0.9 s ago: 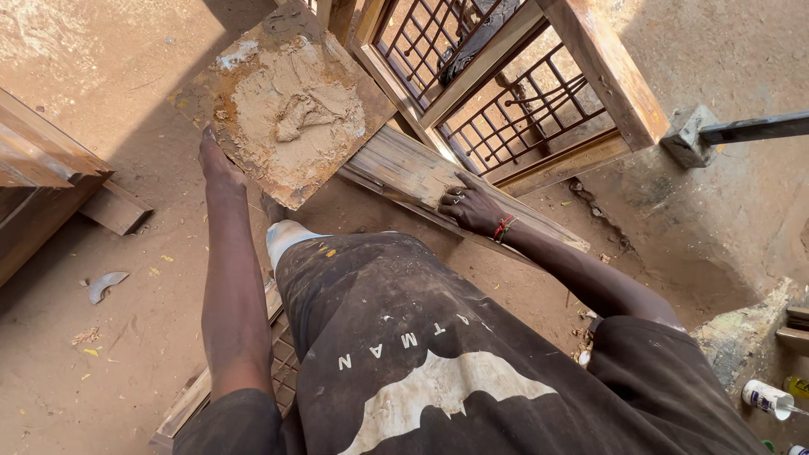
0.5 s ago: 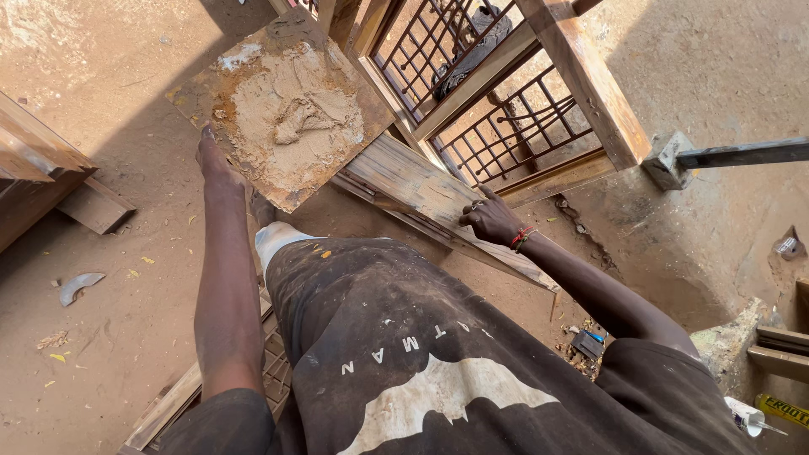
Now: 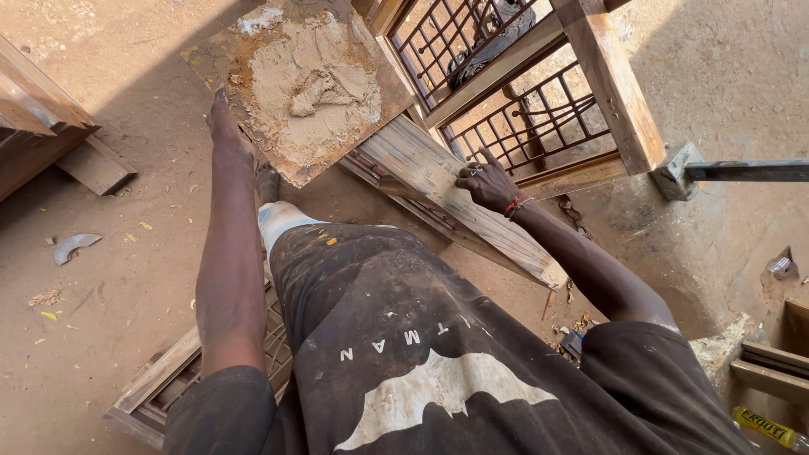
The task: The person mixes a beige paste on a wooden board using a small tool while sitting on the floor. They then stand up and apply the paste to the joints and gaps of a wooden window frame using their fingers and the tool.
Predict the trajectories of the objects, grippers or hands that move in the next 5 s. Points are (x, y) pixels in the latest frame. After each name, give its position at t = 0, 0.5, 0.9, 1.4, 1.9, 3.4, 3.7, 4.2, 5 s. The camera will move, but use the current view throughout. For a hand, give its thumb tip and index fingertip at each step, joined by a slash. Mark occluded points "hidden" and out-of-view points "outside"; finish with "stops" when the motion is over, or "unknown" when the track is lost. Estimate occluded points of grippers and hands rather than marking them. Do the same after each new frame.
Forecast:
square board with beige paste: (303, 82) (304, 81) (308, 90) (306, 59) outside outside outside outside outside
small flat putty scraper: hidden (479, 184) (459, 192) (381, 236) (321, 177) outside outside outside (279, 65)
left hand: (221, 85)/(239, 78) (233, 93)/(246, 90) (235, 89)/(258, 90) (224, 14)/(255, 34) outside outside outside outside outside
right hand: (473, 177)/(456, 187) (487, 195)/(480, 181) (474, 202)/(478, 186) (388, 256)/(396, 245) (315, 188)/(338, 180) outside outside outside (263, 86)/(263, 66)

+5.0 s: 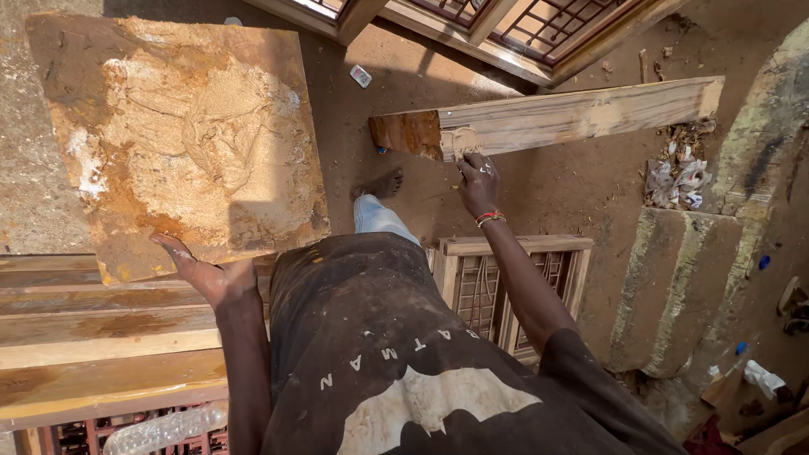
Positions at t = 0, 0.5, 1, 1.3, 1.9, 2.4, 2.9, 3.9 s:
square board with beige paste: (183, 142) (225, 139) (243, 128) (244, 138) (238, 144) (253, 143) (253, 139) (257, 147)
small flat putty scraper: (465, 154) (447, 129) (457, 94) (477, 124) (483, 179) (470, 129) (465, 149) (472, 155)
left hand: (149, 247)/(171, 208) (181, 242)/(192, 203) (179, 216)/(214, 183) (180, 229)/(208, 192) (174, 234)/(198, 197) (188, 226)/(210, 194) (186, 213)/(213, 184) (199, 227)/(220, 206)
right hand: (466, 176)/(458, 164) (440, 148)/(446, 139) (467, 83)/(470, 92) (478, 139)/(481, 122) (484, 183)/(485, 167) (474, 111)/(483, 114) (471, 157)/(460, 146) (477, 157)/(473, 149)

